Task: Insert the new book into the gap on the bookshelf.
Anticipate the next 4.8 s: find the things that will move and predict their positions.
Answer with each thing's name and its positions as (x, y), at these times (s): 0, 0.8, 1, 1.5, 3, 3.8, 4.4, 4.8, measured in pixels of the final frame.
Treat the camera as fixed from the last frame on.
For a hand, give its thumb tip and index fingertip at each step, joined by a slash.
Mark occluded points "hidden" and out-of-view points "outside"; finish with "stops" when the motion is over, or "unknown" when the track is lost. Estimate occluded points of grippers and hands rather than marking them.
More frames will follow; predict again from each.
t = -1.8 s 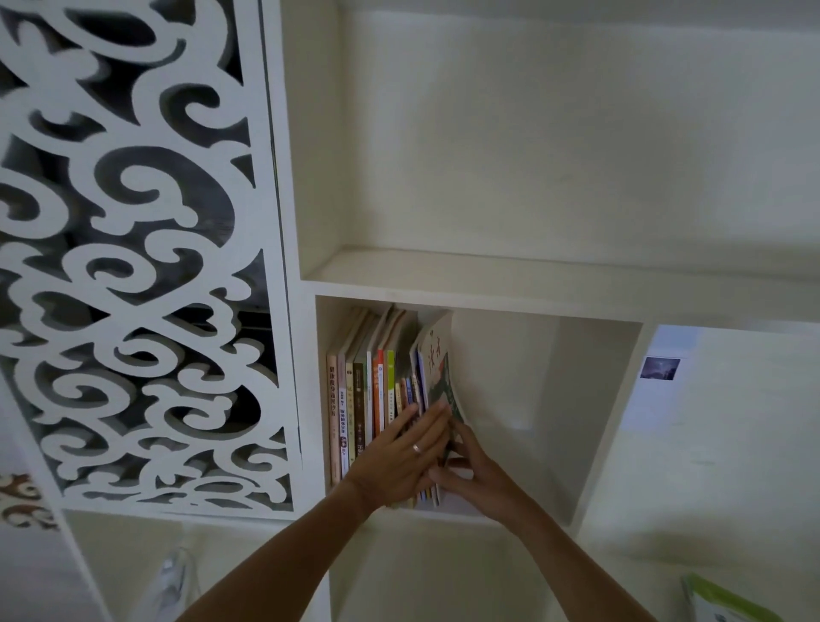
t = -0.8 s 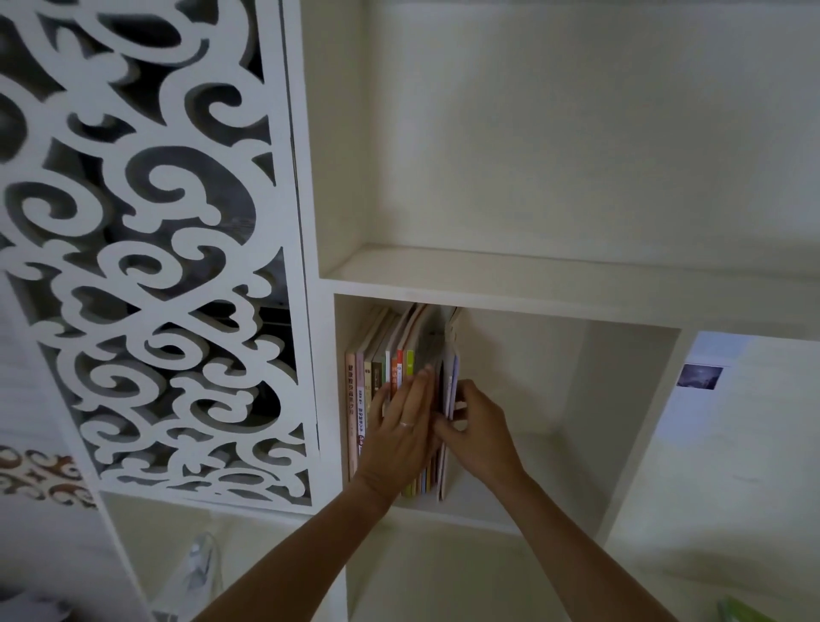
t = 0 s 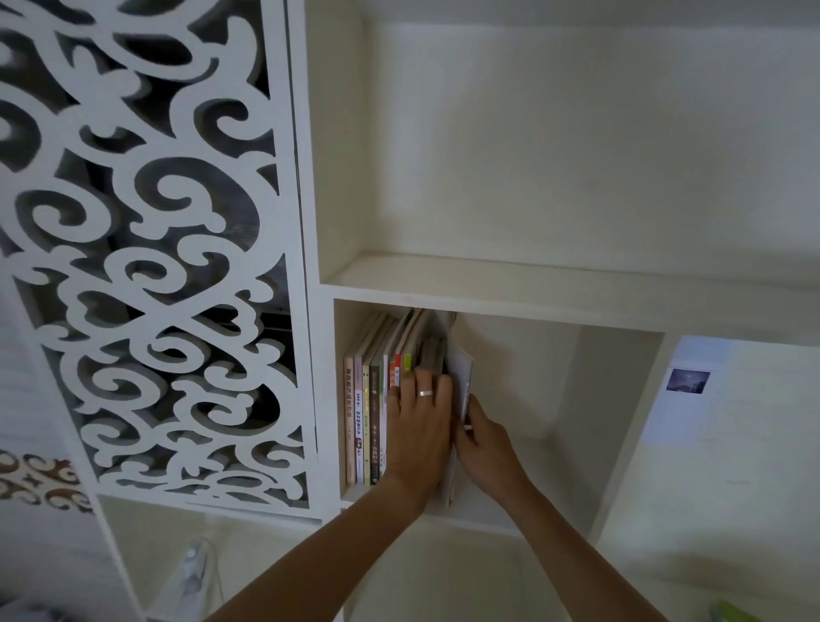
thin magazine with illustrated cover: (459, 385) (444, 387) (444, 384) (439, 380) (418, 379) (418, 379) (418, 379) (420, 388)
bunch of small thin booklets: (433, 362) (425, 419) (419, 450) (326, 553) (423, 396) (425, 400) (415, 393) (397, 390)
orange and black paperback: (397, 372) (397, 372) (397, 372) (397, 372) (397, 372) (397, 372) (397, 372) (389, 388)
bunch of tall books with red, green and white spines: (407, 359) (407, 359) (407, 359) (407, 359) (407, 359) (407, 359) (407, 359) (397, 390)
left hand: (440, 417)/(434, 386) (438, 410)/(409, 389) (442, 438)/(411, 415) (427, 435)/(405, 415) (419, 426)/(405, 403) (419, 423)/(413, 420) (406, 437)/(401, 417) (395, 401)/(386, 383)
right hand: (451, 412)/(444, 398) (445, 407)/(429, 398) (444, 415)/(438, 383) (436, 423)/(436, 421) (408, 481)/(431, 414) (414, 452)/(433, 405) (406, 436)/(445, 374) (385, 440)/(437, 365)

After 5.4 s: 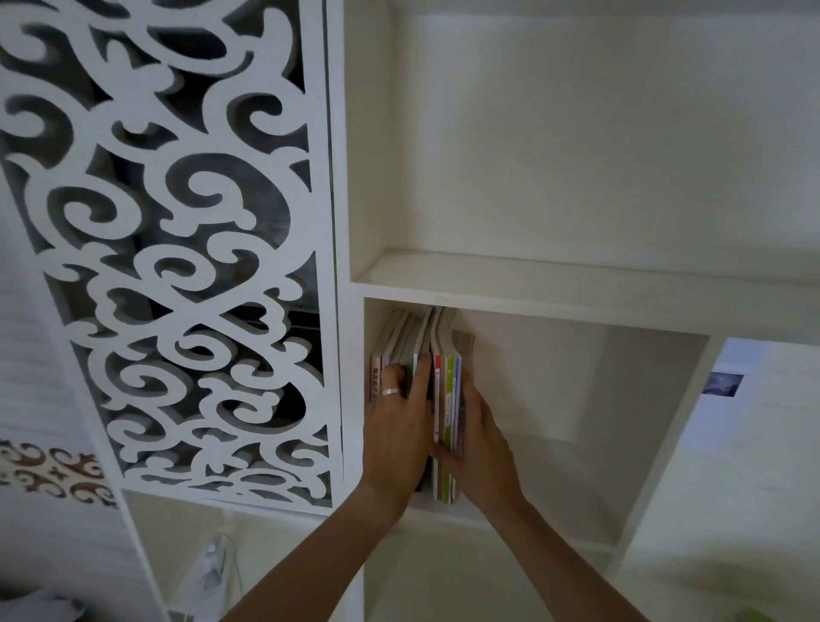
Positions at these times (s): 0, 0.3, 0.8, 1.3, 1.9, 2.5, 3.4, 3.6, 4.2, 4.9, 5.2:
bunch of small thin booklets: (465, 378) (464, 387) (463, 397) (455, 387) (487, 392) (518, 396) (487, 421) (483, 428) (472, 417) (475, 432) (471, 438)
orange and black paperback: (427, 372) (425, 374) (422, 431) (468, 485) (468, 447) (468, 405) (467, 415) (463, 428) (457, 433) (451, 421) (447, 428)
left hand: (432, 399)/(423, 357) (435, 386)/(429, 383) (431, 425)/(430, 407) (478, 493)/(471, 476) (448, 429)/(443, 433) (482, 401)/(459, 387) (477, 413)/(451, 371) (450, 375)/(453, 374) (442, 384)/(449, 358) (472, 430)/(448, 413) (454, 440)/(448, 433)
right hand: (422, 444)/(468, 369) (424, 441)/(470, 368) (432, 446)/(472, 371) (446, 438)/(460, 431) (469, 423)/(465, 409) (516, 397)/(523, 375) (466, 448)/(499, 383) (456, 465)/(482, 411) (439, 463)/(437, 447) (460, 431)/(458, 383) (454, 432)/(455, 387)

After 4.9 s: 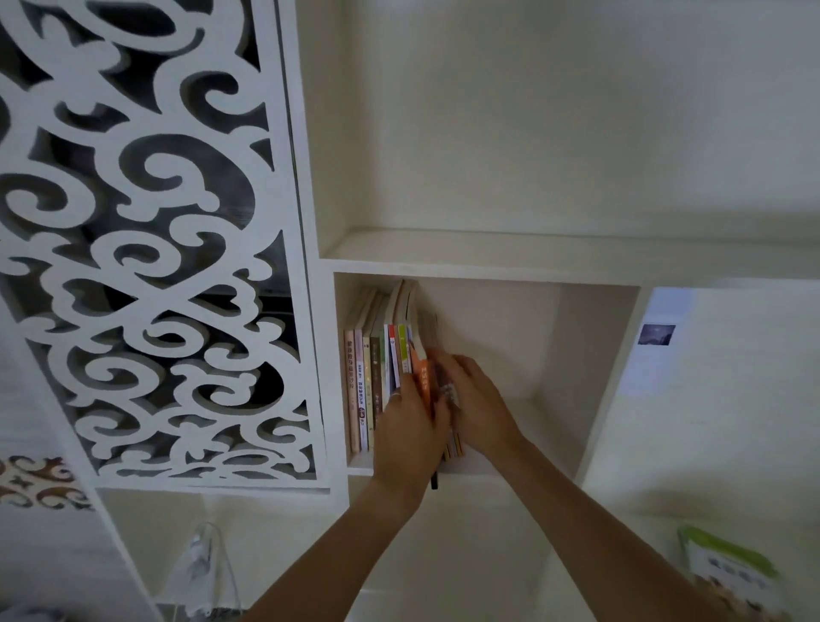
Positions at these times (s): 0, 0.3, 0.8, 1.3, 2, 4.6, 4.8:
bunch of small thin booklets: (446, 391) (443, 397) (451, 418) (457, 397) (486, 363) (487, 314) (493, 371)
orange and black paperback: (424, 385) (420, 391) (427, 418) (431, 382) (442, 376) (521, 388) (457, 382)
left hand: (443, 389)/(420, 377) (427, 399)/(421, 394) (432, 420)/(424, 406) (429, 366)/(410, 349) (451, 392)/(431, 377) (541, 455)/(543, 425) (462, 385)/(463, 371)
right hand: (433, 392)/(428, 349) (427, 393)/(425, 352) (422, 375)/(426, 351) (444, 371)/(449, 335) (472, 371)/(486, 337) (510, 369)/(513, 358) (507, 370)/(499, 340)

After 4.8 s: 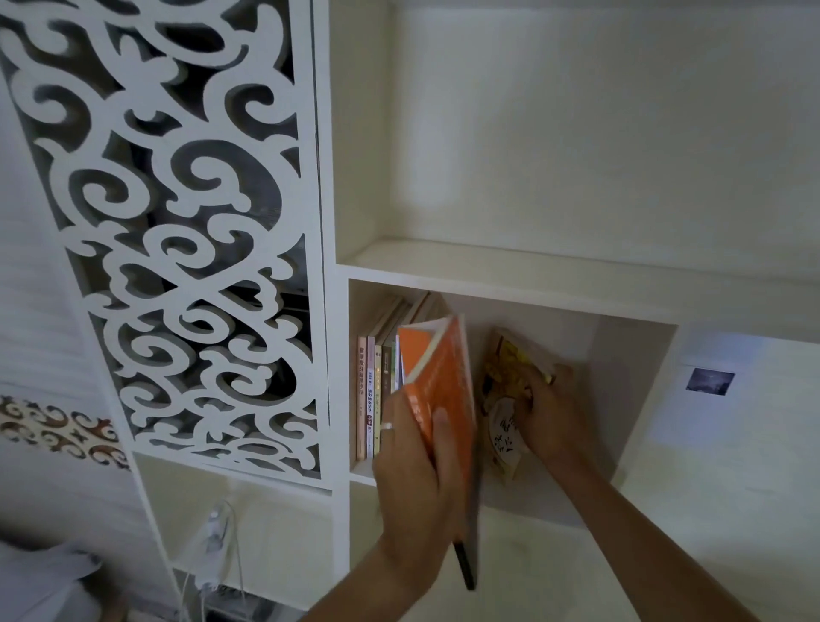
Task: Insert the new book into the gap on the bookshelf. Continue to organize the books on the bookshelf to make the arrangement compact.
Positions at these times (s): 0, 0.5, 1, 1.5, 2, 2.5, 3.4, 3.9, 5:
bunch of small thin booklets: (509, 398) (506, 391) (517, 368) (526, 361) (540, 366) (555, 365) (500, 367) (458, 402) (450, 400)
orange and black paperback: (443, 404) (461, 383) (473, 366) (484, 381) (496, 400) (512, 401) (482, 402) (444, 432) (430, 422)
left hand: (449, 409)/(451, 393) (473, 385)/(471, 383) (472, 381)/(471, 357) (489, 381)/(471, 351) (463, 386)/(479, 379) (481, 364)/(462, 348) (468, 343)/(489, 359) (441, 379)/(450, 350) (440, 380)/(453, 345)
right hand: (523, 398)/(519, 365) (498, 382)/(508, 367) (498, 391)/(509, 365) (492, 375)/(511, 386) (505, 385)/(523, 382) (533, 392)/(545, 379) (469, 386)/(496, 350) (430, 391)/(464, 338) (426, 467)/(453, 411)

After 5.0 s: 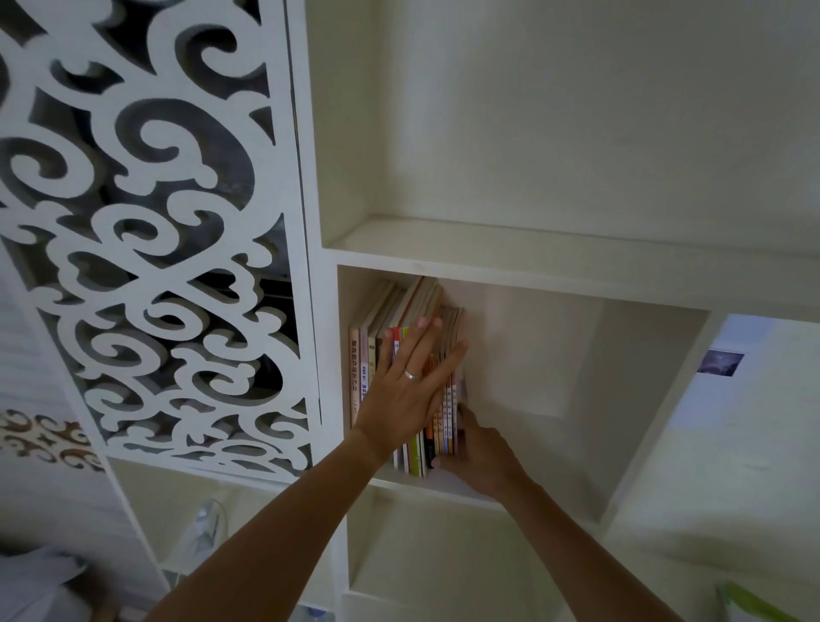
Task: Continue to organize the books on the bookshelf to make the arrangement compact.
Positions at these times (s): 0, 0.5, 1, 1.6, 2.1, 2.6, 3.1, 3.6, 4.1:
thin magazine with illustrated cover: hidden hidden (428, 365) (415, 378) (408, 401) (386, 433) (283, 443) (278, 450) (304, 435)
bunch of small thin booklets: (450, 391) (450, 383) (450, 376) (446, 378) (447, 395) (443, 392) (440, 470) (447, 402) (453, 423)
orange and black paperback: (430, 417) (428, 384) (438, 370) (429, 375) (429, 395) (428, 397) (408, 395) (423, 468) (430, 338)
bunch of tall books with red, green and white spines: (404, 346) (404, 346) (406, 371) (395, 383) (375, 445) outside hidden hidden hidden
bunch of paperbacks with pink, white and olive spines: (365, 365) (365, 365) (365, 365) (365, 365) (365, 365) (365, 365) (365, 365) (369, 420) (392, 385)
left hand: (441, 372)/(455, 335) (427, 379)/(375, 335) (432, 388)/(410, 385) (429, 392)/(386, 375) (418, 414)/(378, 388) (388, 436)/(355, 412) (312, 440)/(272, 423) (300, 465)/(265, 444) (326, 451)/(281, 435)
right hand: (427, 463)/(453, 402) (424, 421)/(452, 368) (436, 374)/(439, 316) (435, 377)/(445, 323) (435, 393)/(444, 337) (407, 406)/(435, 339) (374, 394)/(400, 319) (351, 347)/(369, 322) (364, 355)/(456, 316)

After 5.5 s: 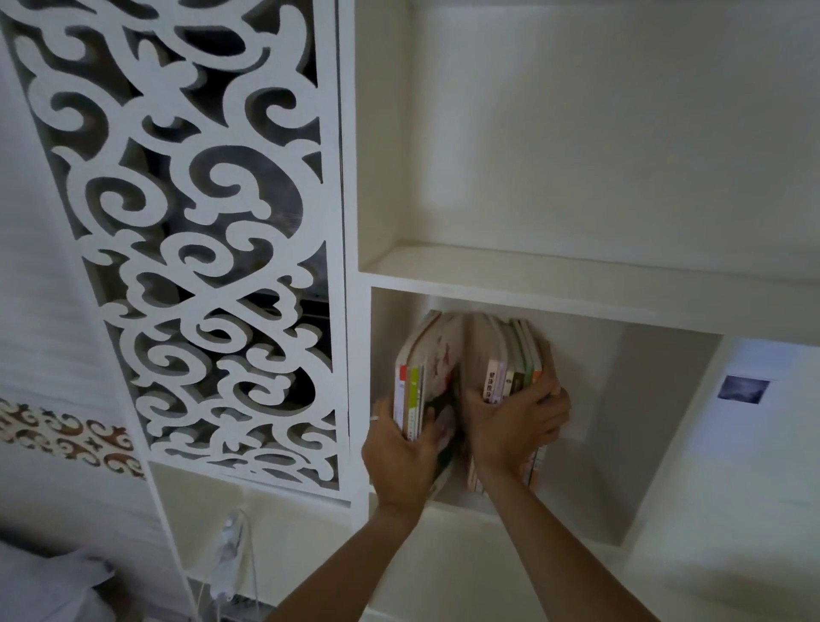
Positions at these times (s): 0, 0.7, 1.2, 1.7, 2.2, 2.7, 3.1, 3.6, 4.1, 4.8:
thin magazine with illustrated cover: (443, 391) (430, 376) (422, 395) (410, 381) (408, 381) hidden hidden hidden hidden hidden
bunch of small thin booklets: (543, 391) (497, 370) (493, 408) (475, 403) (474, 406) (472, 404) (472, 406) (473, 420) (473, 446) (474, 440)
orange and black paperback: (534, 378) (488, 376) (476, 408) (458, 403) (457, 406) (455, 404) (454, 406) (454, 412) (458, 419) (456, 412)
bunch of tall books with red, green and white spines: (414, 391) (417, 374) (410, 392) (396, 377) (393, 378) (389, 349) (391, 367) stops
bunch of paperbacks with pink, white and olive spines: (501, 391) (459, 394) (449, 408) (430, 406) (429, 406) (431, 416) (435, 412) (436, 412) (433, 388) (429, 387)
left hand: (436, 407)/(409, 398) (445, 393)/(405, 361) (437, 411)/(412, 362) (410, 411)/(392, 414) (405, 423)/(396, 431) (453, 393)/(437, 341) (435, 384)/(432, 346) (435, 393)/(435, 358) (449, 391)/(453, 364) (450, 384)/(428, 362)
right hand: (470, 390)/(540, 374) (430, 392)/(494, 360) (458, 477)/(492, 405) (438, 468)/(472, 404) (438, 472)/(471, 404) (437, 413)/(470, 328) (434, 405)/(445, 343) (448, 392)/(444, 344) (453, 385)/(444, 342) (455, 384)/(439, 345)

